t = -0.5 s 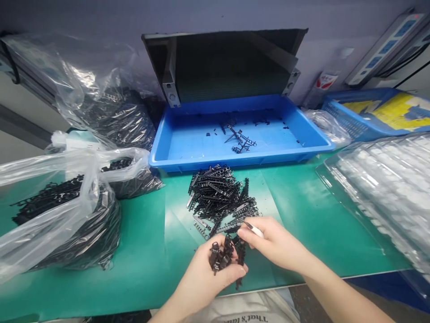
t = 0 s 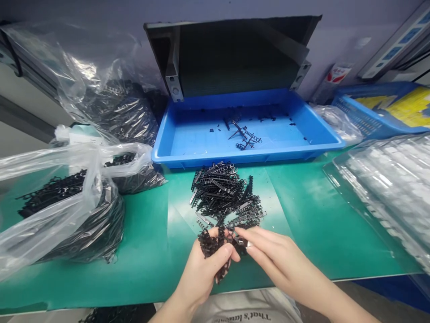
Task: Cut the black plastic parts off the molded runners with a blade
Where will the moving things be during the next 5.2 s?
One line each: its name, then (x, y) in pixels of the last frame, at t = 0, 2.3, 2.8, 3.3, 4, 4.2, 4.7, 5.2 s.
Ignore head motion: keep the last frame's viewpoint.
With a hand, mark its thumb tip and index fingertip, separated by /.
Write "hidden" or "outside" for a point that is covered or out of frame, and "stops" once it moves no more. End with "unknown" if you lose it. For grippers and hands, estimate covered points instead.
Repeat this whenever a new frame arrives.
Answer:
white-handled blade: (249, 244) (275, 217) (268, 236) (253, 239) (243, 257) (241, 255) (260, 209) (263, 216)
bunch of black plastic parts: hidden hidden (234, 226) (236, 243) (231, 247) (231, 246) (212, 240) (210, 235)
right hand: (249, 244)/(230, 233) (263, 212)/(254, 210) (252, 232)/(243, 223) (249, 244)/(234, 231) (246, 257)/(229, 240) (244, 256)/(228, 239) (258, 210)/(253, 207) (254, 218)/(249, 218)

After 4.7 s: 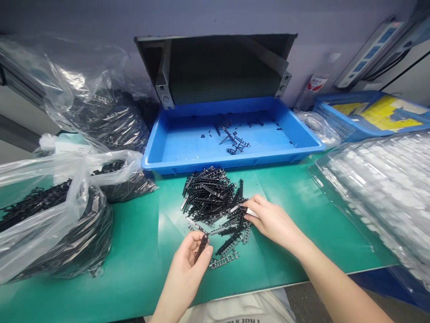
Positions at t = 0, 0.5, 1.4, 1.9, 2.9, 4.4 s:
white-handled blade: (251, 212) (253, 219) (238, 249) (235, 251) (262, 239) (235, 253)
bunch of black plastic parts: (202, 245) (201, 240) (218, 249) (216, 250) (212, 246) (205, 253)
left hand: (211, 242)/(208, 244) (213, 230)/(217, 234) (231, 247)/(226, 246) (226, 243)/(220, 254) (229, 236)/(231, 236) (224, 248)/(222, 242)
right hand: (248, 212)/(244, 210) (245, 221)/(240, 221) (238, 248)/(223, 236) (236, 251)/(222, 238) (245, 234)/(252, 250) (236, 254)/(223, 239)

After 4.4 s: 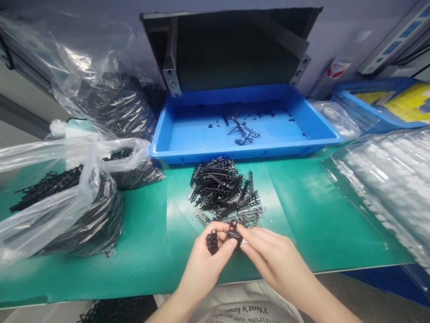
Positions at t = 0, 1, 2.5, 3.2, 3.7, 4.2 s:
white-handled blade: (244, 242) (243, 241) (246, 239) (245, 242) (242, 211) (266, 227)
bunch of black plastic parts: (213, 241) (216, 241) (215, 237) (216, 239) (196, 231) (202, 234)
left hand: (233, 237)/(230, 232) (234, 233)/(232, 234) (236, 235)/(234, 238) (236, 236)/(232, 238) (211, 224)/(208, 233) (217, 225)/(217, 228)
right hand: (245, 243)/(231, 228) (244, 243)/(229, 230) (247, 242)/(231, 228) (246, 242)/(231, 230) (238, 214)/(233, 205) (243, 223)/(246, 234)

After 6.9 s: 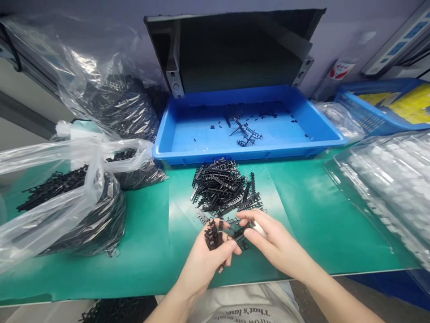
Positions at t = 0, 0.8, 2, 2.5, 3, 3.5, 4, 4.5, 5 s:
white-handled blade: (258, 229) (242, 243) (238, 222) (251, 233) (241, 241) (240, 242) (239, 240) (251, 235) (266, 234)
bunch of black plastic parts: (213, 236) (213, 237) (180, 223) (212, 234) (211, 236) (212, 238) (211, 238) (191, 233) (202, 231)
left hand: (237, 240)/(229, 232) (232, 236)/(228, 235) (201, 219)/(198, 221) (234, 237)/(227, 236) (230, 233)/(228, 232) (231, 235)/(228, 234) (230, 232)/(227, 237) (211, 225)/(207, 233) (220, 229)/(220, 228)
right hand: (245, 231)/(234, 223) (243, 243)/(229, 230) (242, 221)/(237, 222) (243, 227)/(232, 218) (241, 242)/(225, 229) (242, 243)/(226, 230) (240, 241)/(228, 225) (244, 232)/(241, 229) (248, 235)/(249, 237)

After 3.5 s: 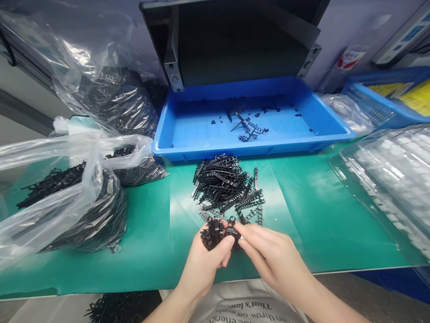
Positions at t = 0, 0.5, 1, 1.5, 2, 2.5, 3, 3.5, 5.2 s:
white-handled blade: (242, 239) (240, 237) (252, 231) (268, 231) (255, 234) (249, 244) (250, 244) (250, 245) (266, 239)
bunch of black plastic parts: (213, 234) (212, 234) (192, 230) (203, 227) (215, 234) (222, 237) (225, 237) (226, 238) hidden
left hand: (233, 232)/(229, 230) (231, 229)/(228, 234) (212, 221)/(208, 230) (221, 225)/(221, 224) (232, 230)/(236, 245) (241, 241)/(242, 256) (245, 241)/(245, 255) (243, 241)/(243, 265) unknown
right hand: (243, 239)/(227, 226) (242, 238)/(229, 222) (245, 228)/(242, 225) (249, 231)/(250, 234) (246, 241)/(235, 227) (251, 245)/(231, 233) (253, 246)/(232, 232) (253, 245)/(233, 234) (260, 234)/(248, 230)

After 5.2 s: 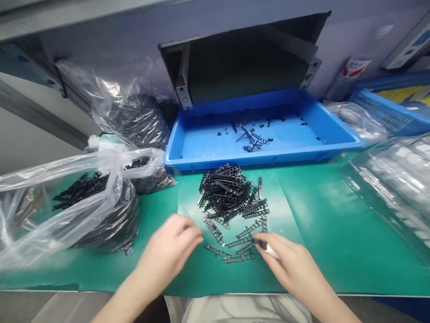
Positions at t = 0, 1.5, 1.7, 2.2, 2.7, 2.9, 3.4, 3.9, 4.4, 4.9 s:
white-handled blade: (270, 250) (246, 253) (245, 255) (242, 256) (255, 255) (252, 255) (253, 250) (255, 244) (242, 252) (240, 251)
small bunch of black plastic parts: hidden (236, 245) (235, 246) (235, 245) (214, 232) (216, 229) (223, 234) (226, 245) stops
right hand: (263, 245)/(252, 241) (248, 256)/(233, 242) (248, 255)/(233, 241) (246, 257)/(231, 241) (248, 251)/(238, 236) (244, 249)/(235, 242) (240, 244)/(234, 237) (242, 241)/(234, 234) (243, 253)/(228, 239) (242, 253)/(226, 239)

